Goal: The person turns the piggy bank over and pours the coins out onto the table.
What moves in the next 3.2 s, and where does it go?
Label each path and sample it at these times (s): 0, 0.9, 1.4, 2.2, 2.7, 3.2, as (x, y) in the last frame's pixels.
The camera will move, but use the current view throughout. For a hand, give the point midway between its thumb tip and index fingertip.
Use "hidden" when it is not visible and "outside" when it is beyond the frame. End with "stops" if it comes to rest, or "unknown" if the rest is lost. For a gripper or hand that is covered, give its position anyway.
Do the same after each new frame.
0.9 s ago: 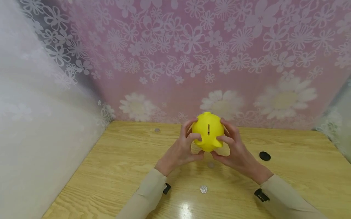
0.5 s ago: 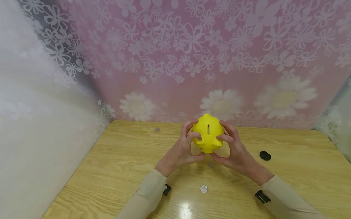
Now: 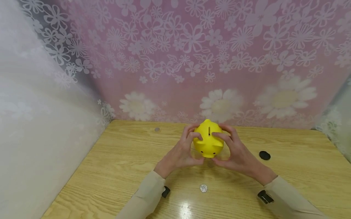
yellow piggy bank: (208, 139) (222, 147) (238, 143) (252, 139) (265, 136) (272, 136)
left hand: (205, 149) (209, 150) (198, 150) (188, 151) (180, 151) (178, 150)
right hand: (216, 147) (229, 152) (244, 147) (258, 141) (269, 137) (276, 138)

